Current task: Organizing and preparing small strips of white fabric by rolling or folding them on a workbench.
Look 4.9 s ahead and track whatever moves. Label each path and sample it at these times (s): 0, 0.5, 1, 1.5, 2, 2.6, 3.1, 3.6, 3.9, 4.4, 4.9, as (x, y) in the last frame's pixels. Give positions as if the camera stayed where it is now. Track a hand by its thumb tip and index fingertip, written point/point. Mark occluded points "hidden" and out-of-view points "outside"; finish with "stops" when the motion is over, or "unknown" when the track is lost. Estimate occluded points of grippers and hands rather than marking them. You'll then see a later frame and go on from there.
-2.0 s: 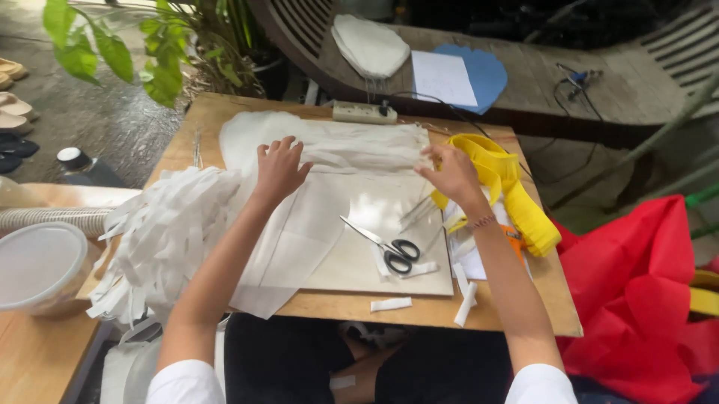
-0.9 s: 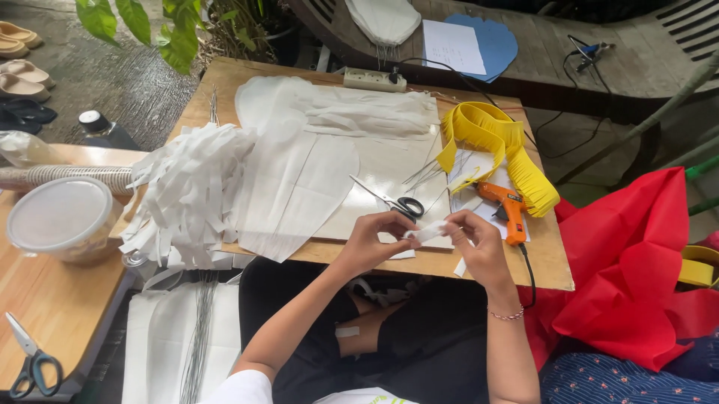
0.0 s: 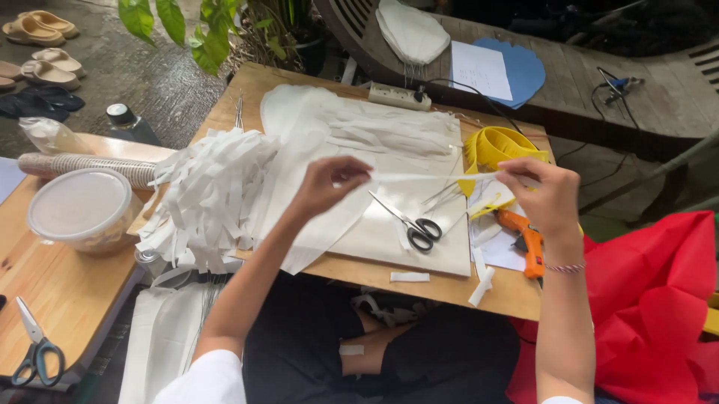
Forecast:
white fabric strip: (433, 177) (391, 125) hidden hidden hidden hidden hidden hidden hidden hidden hidden
white fabric strip: (404, 240) (404, 240) (404, 240) (410, 240) (414, 250) (411, 257) (404, 215) (395, 114) (391, 132) hidden hidden
white fabric strip: (481, 287) (481, 287) (481, 287) (481, 287) (481, 287) (481, 287) (481, 287) (481, 287) (481, 287) (483, 296) (466, 290)
left hand: (370, 180)/(372, 167) (340, 120)/(348, 115) (374, 205)/(379, 195) (408, 248)/(411, 236) (397, 256)/(400, 253) (397, 278)/(393, 274) (342, 215)/(337, 209) (336, 104)/(333, 102) (340, 140)/(331, 110) (404, 230)/(410, 212) (461, 304)/(464, 282)
right hand: (497, 175)/(498, 166) (436, 135)/(432, 127) (408, 248)/(413, 237) (417, 243)/(420, 241) (448, 261)/(451, 240) (414, 258)/(414, 236) (473, 225)/(478, 225) (454, 127)/(456, 120) (438, 148)/(442, 128) (470, 277)/(487, 265) (462, 261)/(486, 256)

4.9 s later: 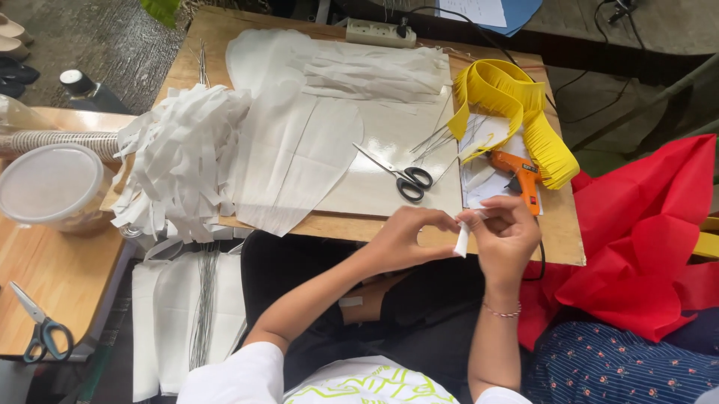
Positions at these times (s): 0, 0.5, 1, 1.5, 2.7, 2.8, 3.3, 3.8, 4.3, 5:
white fabric strip: (463, 238) (440, 219) (420, 211) (392, 157) (378, 55) hidden hidden hidden hidden hidden
white fabric strip: (477, 209) (477, 209) (477, 209) (477, 209) (477, 209) (477, 209) (498, 200) (448, 223) (433, 208) (442, 238)
left hand: (458, 253)/(461, 230) (435, 223)/(430, 223) (386, 229)/(386, 219) (356, 186)/(350, 188) (300, 60)/(289, 45) (302, 62)/(287, 42) (375, 154)/(378, 121) (430, 222)/(425, 211) (387, 207)/(375, 188) (420, 233)/(422, 256)
right hand: (458, 208)/(483, 201) (457, 206)/(453, 189) (448, 183)/(457, 179) (457, 88)/(457, 93) (455, 67)/(458, 48) (467, 108)/(471, 95) (490, 211)/(500, 209) (448, 222)/(450, 215) (475, 196)/(472, 180) (452, 248)/(449, 219)

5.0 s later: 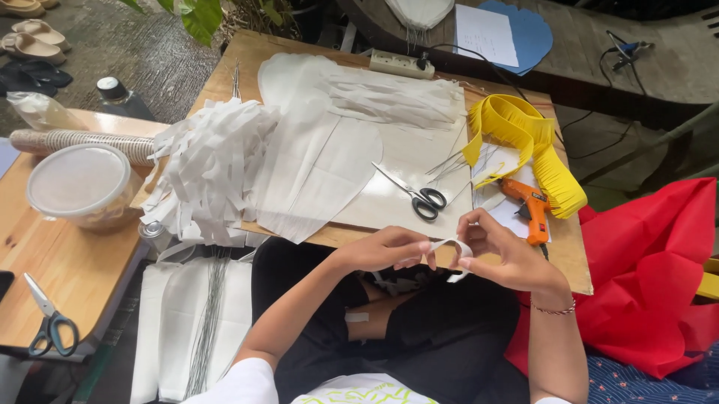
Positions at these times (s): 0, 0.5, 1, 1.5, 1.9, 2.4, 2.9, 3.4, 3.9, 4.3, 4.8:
white fabric strip: (453, 248) (426, 229) (398, 91) hidden hidden hidden hidden hidden hidden hidden hidden
white fabric strip: (489, 205) (489, 205) (489, 205) (489, 205) (487, 201) (483, 236) (479, 242) (418, 203) (404, 80) hidden hidden
white fabric strip: (413, 240) (413, 240) (413, 240) (413, 240) (413, 240) (413, 240) (413, 240) (413, 240) (413, 240) (413, 240) (441, 243)
left hand: (429, 244)/(430, 268) (389, 222)/(386, 222) (343, 86)/(345, 80) (343, 105)/(334, 76) (405, 178)/(407, 144) (490, 251)/(487, 213) (421, 231)/(418, 217) (333, 179)/(338, 189) (334, 68)/(337, 75) (328, 86)/(344, 67) (426, 257)/(431, 227)
right hand: (459, 261)/(457, 233) (472, 235)/(467, 210) (455, 93)/(454, 86) (488, 155)/(486, 141) (486, 210)/(485, 204) (478, 221)/(476, 224) (524, 239)/(519, 240) (492, 217)/(488, 218) (461, 87)/(466, 88) (429, 208)/(429, 192) (437, 244)/(434, 240)

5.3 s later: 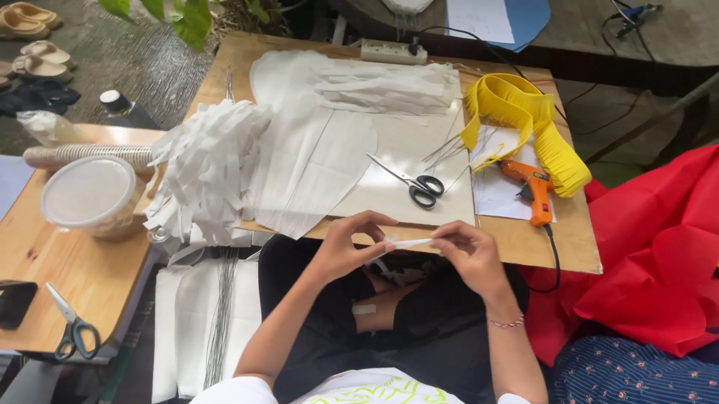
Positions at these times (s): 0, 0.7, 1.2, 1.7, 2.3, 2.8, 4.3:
white fabric strip: (409, 242) (411, 218) (381, 99) hidden hidden hidden hidden
white fabric strip: hidden hidden hidden hidden (478, 132) (430, 193) (382, 77)
left hand: (396, 249)/(396, 222) (341, 231)/(345, 211) (312, 90)/(313, 85) (308, 79)/(314, 65) (380, 181)/(386, 169) (420, 200)/(416, 190) (323, 75)/(322, 68)
right hand: (433, 241)/(432, 234) (497, 206)/(500, 196) (453, 99)/(456, 100) (478, 130)/(474, 126) (472, 134)/(478, 133) (444, 190)/(439, 187) (448, 85)/(447, 78)

